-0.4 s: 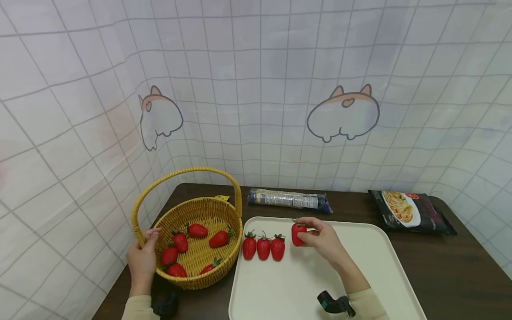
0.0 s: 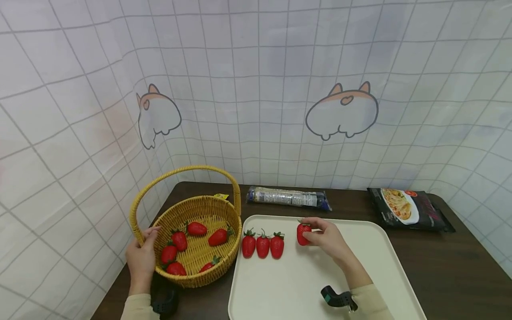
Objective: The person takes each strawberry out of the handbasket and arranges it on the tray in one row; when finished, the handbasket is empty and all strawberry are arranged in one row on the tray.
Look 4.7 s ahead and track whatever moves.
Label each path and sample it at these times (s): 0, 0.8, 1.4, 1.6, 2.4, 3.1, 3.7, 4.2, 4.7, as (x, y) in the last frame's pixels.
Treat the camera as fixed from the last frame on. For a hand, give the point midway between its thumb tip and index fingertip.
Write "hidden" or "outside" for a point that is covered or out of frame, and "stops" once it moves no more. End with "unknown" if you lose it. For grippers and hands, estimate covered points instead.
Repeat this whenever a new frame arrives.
red strawberry: (304, 234) (300, 245) (293, 247) stops
right hand: (300, 225) (296, 237) (289, 238) (289, 238) (289, 239) (289, 224) (223, 228) (209, 223) (206, 222)

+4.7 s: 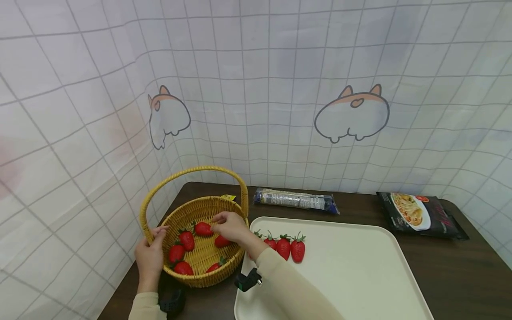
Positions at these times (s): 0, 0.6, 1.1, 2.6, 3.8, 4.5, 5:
red strawberry: (222, 241) (211, 248) (208, 249) (202, 241) (242, 235) (281, 234) (311, 231)
right hand: (213, 222) (210, 239) (209, 245) (203, 237) (241, 224) (279, 223) (308, 222)

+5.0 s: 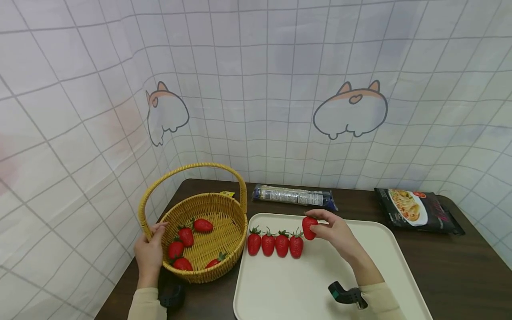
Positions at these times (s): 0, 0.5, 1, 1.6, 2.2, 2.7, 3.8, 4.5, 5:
red strawberry: (310, 228) (324, 231) (322, 239) (318, 245) (314, 246) stops
right hand: (306, 218) (318, 220) (317, 228) (312, 235) (310, 236) (307, 236) (226, 230) (205, 238) (205, 246)

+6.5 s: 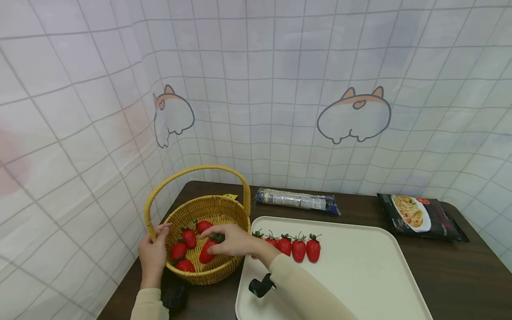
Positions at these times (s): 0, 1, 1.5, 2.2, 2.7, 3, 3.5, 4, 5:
red strawberry: (209, 252) (262, 248) (289, 241) (323, 229) (336, 237) (339, 243) (336, 251) (331, 251) (328, 250)
right hand: (206, 241) (262, 240) (289, 231) (320, 223) (331, 228) (333, 233) (329, 238) (327, 239) (328, 231)

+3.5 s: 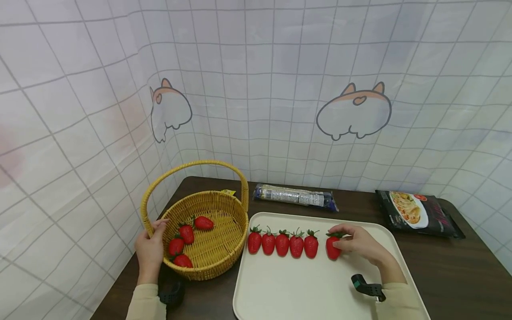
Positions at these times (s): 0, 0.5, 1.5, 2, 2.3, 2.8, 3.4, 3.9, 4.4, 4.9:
right hand: (326, 234) (325, 235) (326, 228) (314, 216) (277, 226) (228, 232) (202, 242) (194, 245) (187, 255) (189, 259)

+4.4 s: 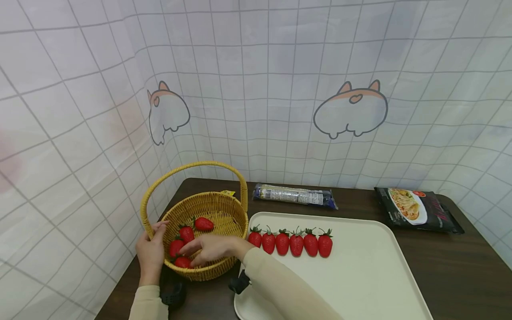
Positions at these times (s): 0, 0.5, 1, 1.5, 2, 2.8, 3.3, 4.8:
red strawberry: (182, 262) (187, 263) (192, 254) (208, 241) (242, 232) (299, 233) (321, 228) (342, 246)
right hand: (188, 256) (190, 260) (192, 251) (206, 231) (238, 222) (293, 223) (316, 219) (336, 236)

